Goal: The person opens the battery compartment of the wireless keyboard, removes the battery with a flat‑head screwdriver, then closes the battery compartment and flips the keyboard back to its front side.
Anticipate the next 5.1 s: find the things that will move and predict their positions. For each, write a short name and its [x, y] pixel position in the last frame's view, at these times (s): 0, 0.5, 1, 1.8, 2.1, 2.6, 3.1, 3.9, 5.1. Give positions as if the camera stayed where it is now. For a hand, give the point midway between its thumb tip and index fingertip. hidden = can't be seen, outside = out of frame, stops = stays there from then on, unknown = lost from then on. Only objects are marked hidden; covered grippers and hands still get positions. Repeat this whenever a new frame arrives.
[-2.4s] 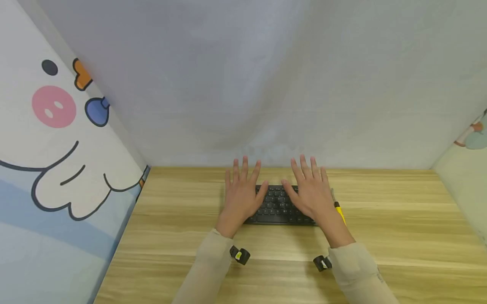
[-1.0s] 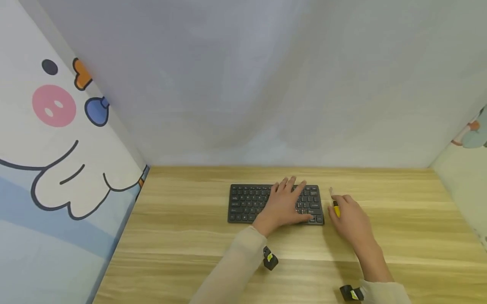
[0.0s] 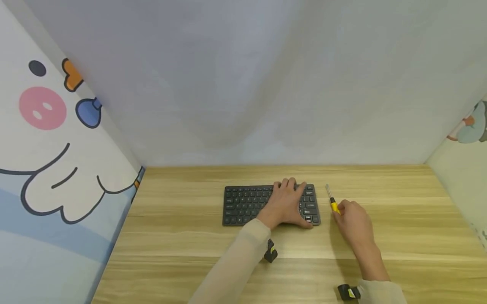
black wireless keyboard: [271, 205] [271, 201] [278, 195] [274, 188] [267, 188] [259, 191] [260, 192] [270, 192] [261, 188]
left hand: [303, 200] [305, 194] [308, 184] [286, 168] [272, 166] [253, 170] [252, 170] [261, 170] [228, 167]
right hand: [329, 209] [328, 208] [328, 208] [327, 207] [327, 207] [327, 207] [305, 200] [270, 212] [284, 205]

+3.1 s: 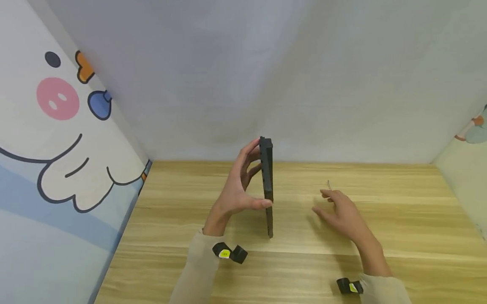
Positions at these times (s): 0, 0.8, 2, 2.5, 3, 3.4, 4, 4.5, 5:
black wireless keyboard: [268, 187] [278, 188] [268, 184] [262, 187] [260, 192] [258, 195] [257, 199] stops
left hand: [261, 166] [270, 166] [237, 163] [226, 175] [220, 183] [219, 187] [220, 194] stops
right hand: [310, 197] [276, 208] [289, 202] [293, 199] [294, 197] [292, 196] stops

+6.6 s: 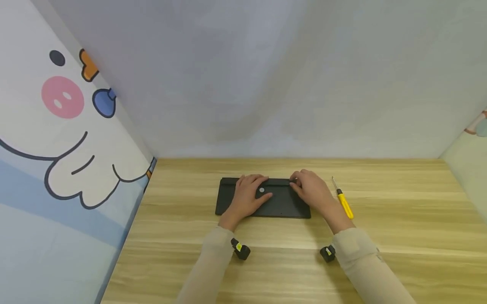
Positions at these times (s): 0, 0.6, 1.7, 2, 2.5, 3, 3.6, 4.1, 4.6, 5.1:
black battery cover: [292, 182] [292, 182] [291, 182] [291, 181] [291, 177] [291, 171] stops
right hand: [285, 182] [284, 180] [284, 178] [286, 177] [286, 176] [287, 170] [287, 170] [286, 172] [287, 171] [296, 171]

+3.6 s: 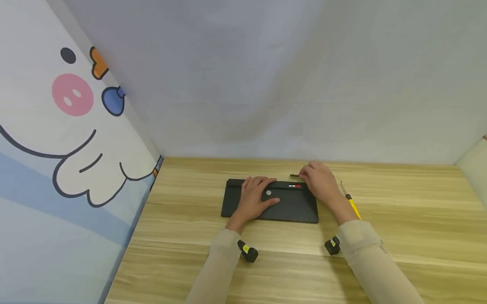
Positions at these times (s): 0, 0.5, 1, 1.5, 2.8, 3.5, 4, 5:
yellow-handled screwdriver: [351, 202] [351, 202] [351, 202] hidden [352, 203] [353, 198] [345, 192] [325, 184]
right hand: [294, 174] [293, 176] [294, 175] [304, 176] [341, 200] [342, 196] [332, 188] [312, 183]

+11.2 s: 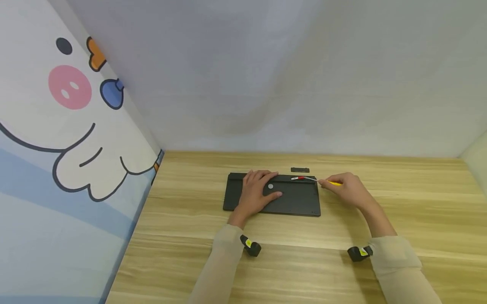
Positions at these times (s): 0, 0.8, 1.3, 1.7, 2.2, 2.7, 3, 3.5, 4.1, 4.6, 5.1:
yellow-handled screwdriver: [327, 182] [332, 181] [342, 180] [351, 184] [355, 191] stops
right hand: [313, 182] [319, 181] [328, 179] [336, 182] [342, 187] [343, 189] [342, 184] [320, 175] [298, 176] stops

